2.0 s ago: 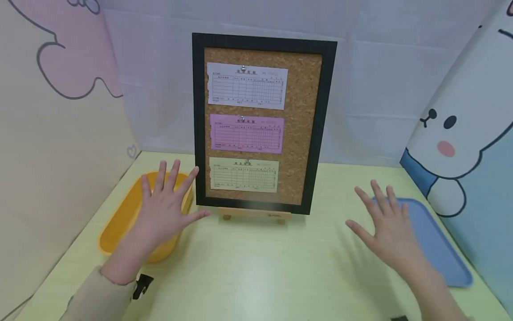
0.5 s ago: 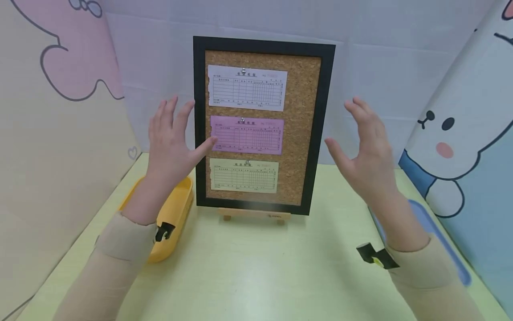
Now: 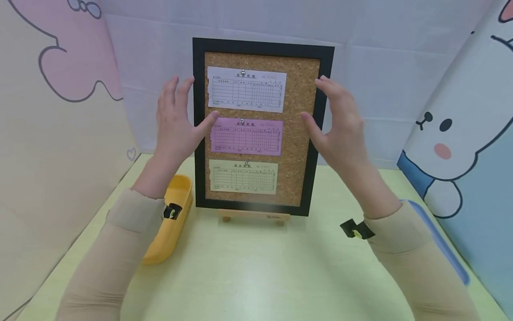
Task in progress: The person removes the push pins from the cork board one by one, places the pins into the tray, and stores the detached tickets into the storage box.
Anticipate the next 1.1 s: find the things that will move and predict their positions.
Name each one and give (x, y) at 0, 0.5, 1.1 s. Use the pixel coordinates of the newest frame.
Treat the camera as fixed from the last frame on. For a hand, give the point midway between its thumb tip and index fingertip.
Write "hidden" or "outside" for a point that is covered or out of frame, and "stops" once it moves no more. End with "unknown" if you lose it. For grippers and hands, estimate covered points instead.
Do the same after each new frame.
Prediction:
left hand: (204, 95) (208, 85) unknown
right hand: (309, 98) (287, 80) (261, 69)

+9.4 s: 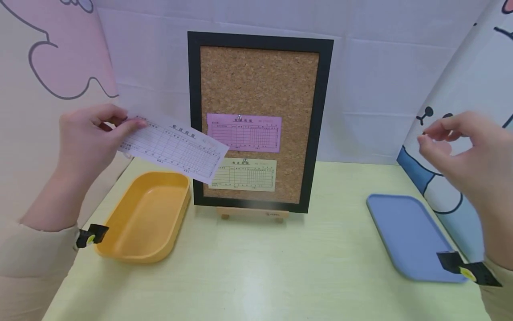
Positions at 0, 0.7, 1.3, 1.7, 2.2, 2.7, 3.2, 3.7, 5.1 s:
white paper ticket: (173, 148) (154, 170) (150, 184) (144, 191) (146, 199) (150, 207) (154, 216) (155, 221) (155, 222)
silver push pin: (422, 135) (427, 161) (421, 178) (415, 192) (407, 203) (402, 214) (402, 225) (401, 229) (400, 229)
left hand: (140, 121) (128, 141) (132, 154) (134, 161) (141, 171) (150, 183) (155, 192) (161, 194) (167, 188)
right hand: (426, 134) (430, 163) (421, 181) (414, 194) (407, 203) (402, 216) (402, 227) (401, 230) (401, 226)

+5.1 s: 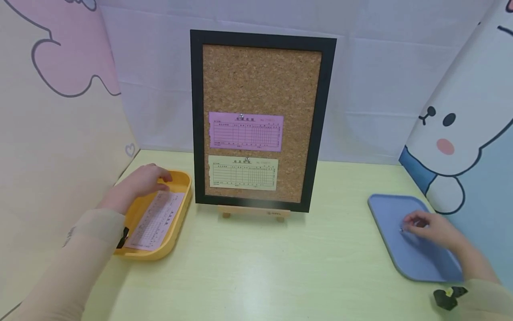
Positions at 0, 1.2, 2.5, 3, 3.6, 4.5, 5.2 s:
left hand: (169, 187) (172, 150) (191, 136) (201, 133) (209, 129) (212, 121) (216, 122)
right hand: (402, 226) (402, 187) (364, 169) (341, 159) (309, 145) (265, 133) (250, 117)

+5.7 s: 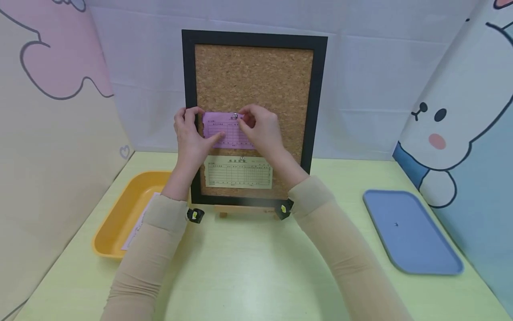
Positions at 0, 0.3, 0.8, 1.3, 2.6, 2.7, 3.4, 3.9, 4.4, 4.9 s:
silver push pin: (235, 116) (235, 116) (236, 115) (235, 115) (234, 115) (235, 115) (234, 115) (233, 116) (238, 116) (259, 119)
left hand: (212, 123) (213, 125) (212, 128) (212, 128) (212, 128) (212, 128) (212, 128) (211, 127) (203, 125) (195, 123)
right hand: (238, 116) (236, 116) (235, 116) (235, 116) (235, 115) (235, 115) (236, 115) (235, 116) (240, 118) (260, 119)

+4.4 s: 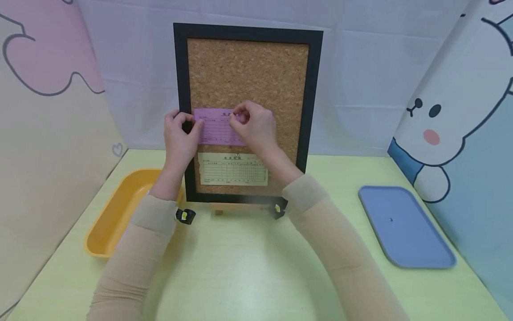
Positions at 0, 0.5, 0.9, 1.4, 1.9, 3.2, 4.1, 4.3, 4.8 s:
pink paper ticket: (228, 128) (224, 125) (222, 123) (218, 126) (210, 133) (158, 162) (132, 188) (128, 193) (132, 203)
silver push pin: (232, 113) (254, 116) (278, 108) (312, 108) (341, 118) (400, 154) (403, 176) (402, 184) (399, 197)
left hand: (197, 122) (189, 120) (184, 117) (181, 120) (172, 122) (126, 136) (115, 156) (114, 162) (124, 173)
right hand: (234, 115) (255, 116) (280, 108) (314, 107) (342, 118) (401, 156) (405, 179) (403, 185) (400, 198)

